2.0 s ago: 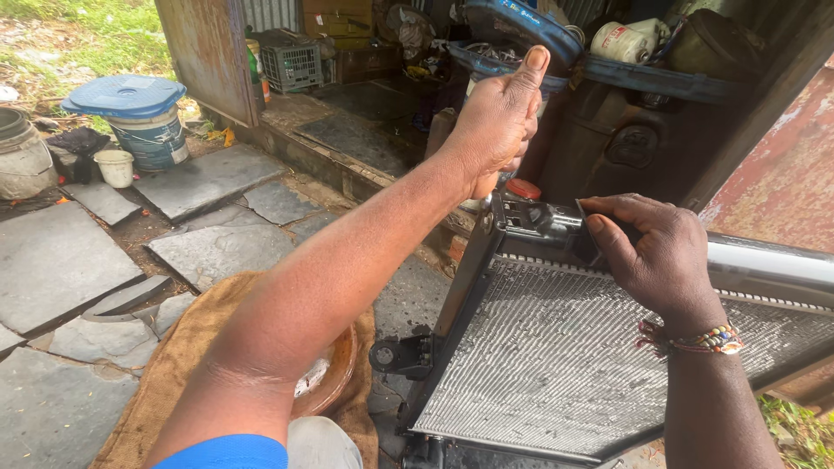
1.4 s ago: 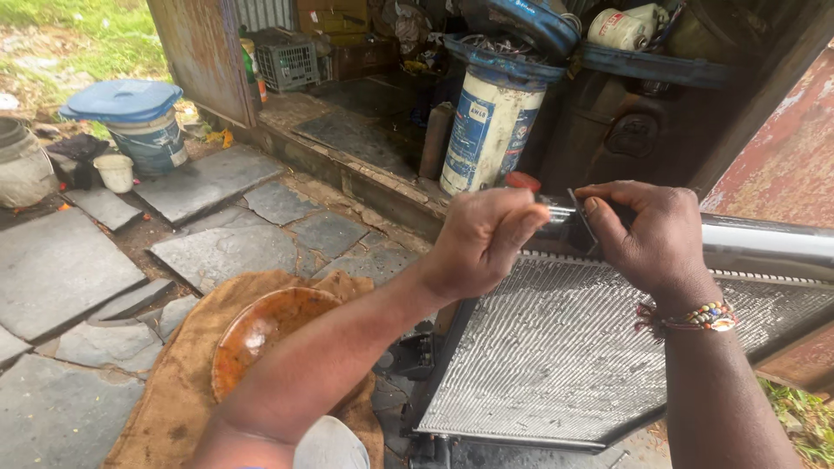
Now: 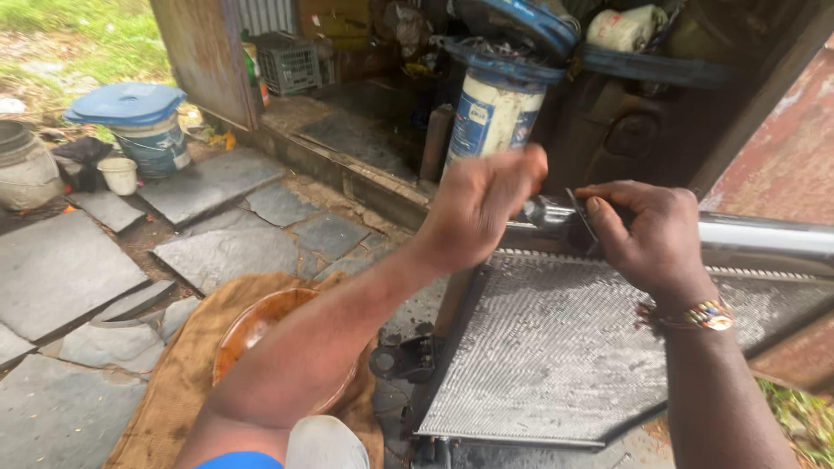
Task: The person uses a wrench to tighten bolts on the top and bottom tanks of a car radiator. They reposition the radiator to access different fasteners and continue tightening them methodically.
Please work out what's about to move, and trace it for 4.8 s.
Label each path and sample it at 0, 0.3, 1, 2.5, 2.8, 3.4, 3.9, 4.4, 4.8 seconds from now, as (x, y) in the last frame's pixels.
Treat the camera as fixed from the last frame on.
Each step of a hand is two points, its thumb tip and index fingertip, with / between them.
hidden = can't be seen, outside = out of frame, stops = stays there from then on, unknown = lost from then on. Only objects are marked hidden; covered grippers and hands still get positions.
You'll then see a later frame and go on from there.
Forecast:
steel open-ended wrench: hidden hidden (493, 156) (534, 157) (537, 150) (530, 141) (512, 141) (494, 157) (498, 160)
car radiator with black tanks: (599, 326) (597, 321) (586, 319) (556, 311) (555, 311) (557, 309) stops
left hand: (535, 152)/(527, 197) (526, 45)/(507, 117) (516, 165)/(511, 174) (534, 233)/(510, 200) (539, 234)/(506, 204) (538, 231)/(505, 199) (540, 229)/(506, 196) (530, 231)/(505, 197) (530, 225)/(506, 188)
right hand: (590, 197)/(584, 186) (595, 196)/(585, 182) (589, 194)/(583, 182) (596, 90)/(560, 145) (623, 42)/(574, 114) (611, 22)/(553, 110) (545, 30)/(522, 108) (513, 65)/(505, 115) (545, 60)/(539, 139)

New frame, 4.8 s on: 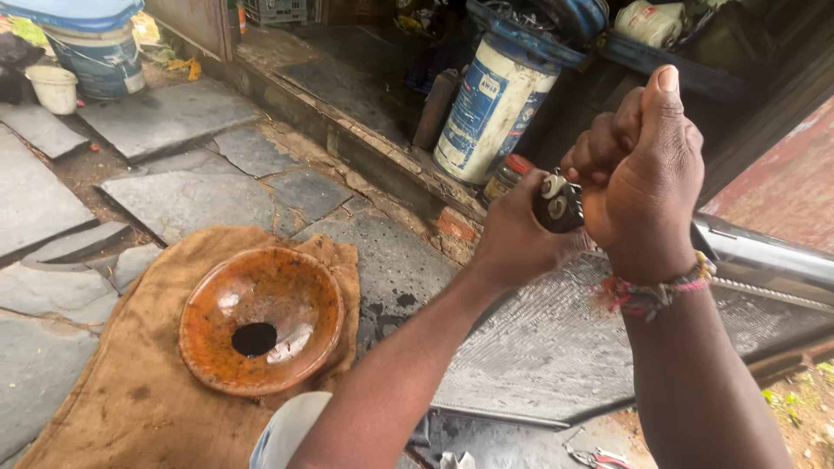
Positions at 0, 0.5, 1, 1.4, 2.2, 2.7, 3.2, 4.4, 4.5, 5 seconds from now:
steel open-ended wrench: (589, 164) (637, 136) (613, 137) (572, 150) (594, 152) (607, 135) (574, 159) (599, 165) (616, 164) (599, 162)
car radiator with black tanks: (602, 315) (594, 310) (594, 315) (595, 316) (588, 315) (594, 315) (593, 315) (588, 320) stops
right hand: (675, 70)/(639, 151) (757, 91)/(664, 138) (731, 50)/(654, 97) (636, 53)/(608, 96) (670, 80)/(624, 122) (703, 50)/(641, 109) (617, 119)/(595, 160) (659, 148)/(630, 137) (720, 122)/(678, 117) (725, 95)/(637, 151)

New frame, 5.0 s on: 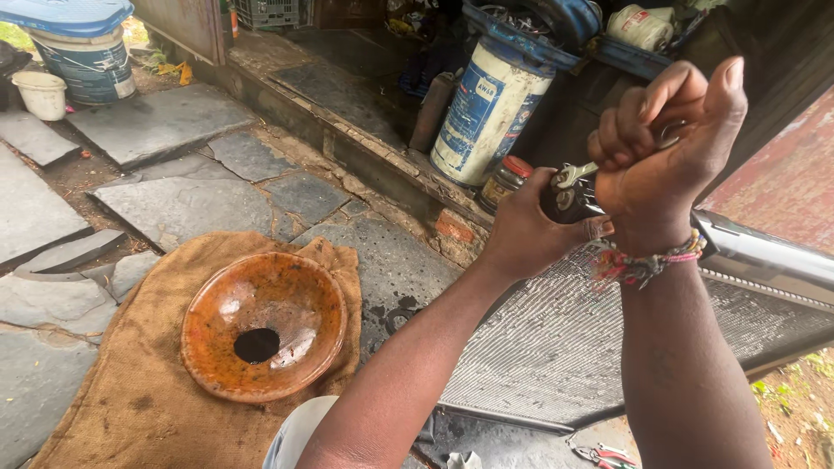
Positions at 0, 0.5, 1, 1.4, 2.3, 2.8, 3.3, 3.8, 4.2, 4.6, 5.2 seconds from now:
steel open-ended wrench: (618, 156) (591, 169) (597, 180) (604, 192) (639, 139) (598, 152) (594, 146) (601, 140) (626, 136) (604, 131) (586, 157)
car radiator with black tanks: (606, 320) (604, 317) (595, 304) (605, 315) (604, 315) (604, 316) (598, 293) (594, 301) (607, 316) stops
left hand: (610, 230)/(573, 187) (599, 222)/(570, 188) (600, 209)/(575, 179) (600, 220)/(575, 188) (610, 229)/(572, 193) (609, 227)/(571, 196) (595, 219)/(571, 181) (581, 218)/(559, 188) (608, 224)/(574, 190) (607, 222)/(570, 183) (597, 221)/(567, 187)
right hand: (752, 83)/(656, 143) (666, 114)/(623, 175) (629, 124)/(595, 195) (595, 171)/(598, 171) (652, 97)/(645, 101) (624, 102)/(609, 125) (660, 54)/(635, 126) (694, 88)/(633, 144) (782, 53)/(673, 131) (720, 11)/(640, 100) (656, 62)/(615, 124)

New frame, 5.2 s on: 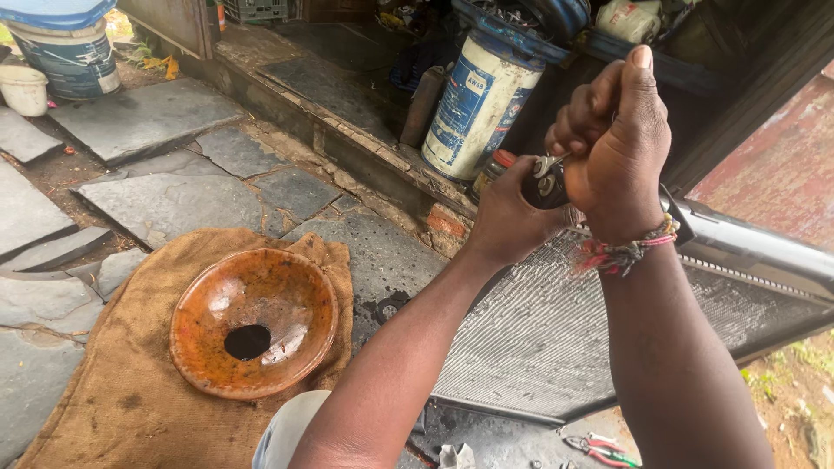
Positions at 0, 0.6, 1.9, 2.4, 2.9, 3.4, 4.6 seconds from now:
steel open-ended wrench: (576, 147) hidden (568, 176) (584, 210) (643, 156) (637, 128) (593, 164)
car radiator with black tanks: (596, 310) (596, 276) (579, 285) (576, 302) (586, 292) (581, 291) (589, 284)
left hand: (586, 211)/(557, 178) (597, 193)/(573, 155) (565, 203)/(547, 170) (578, 207)/(550, 176) (591, 211)/(554, 169) (592, 207)/(556, 168) (585, 204)/(563, 166)
right hand: (646, 51)/(604, 115) (674, 82)/(620, 134) (654, 150)/(610, 204) (686, 232)/(619, 248) (776, 111)/(675, 164) (787, 57)/(674, 133) (693, 125)/(637, 198)

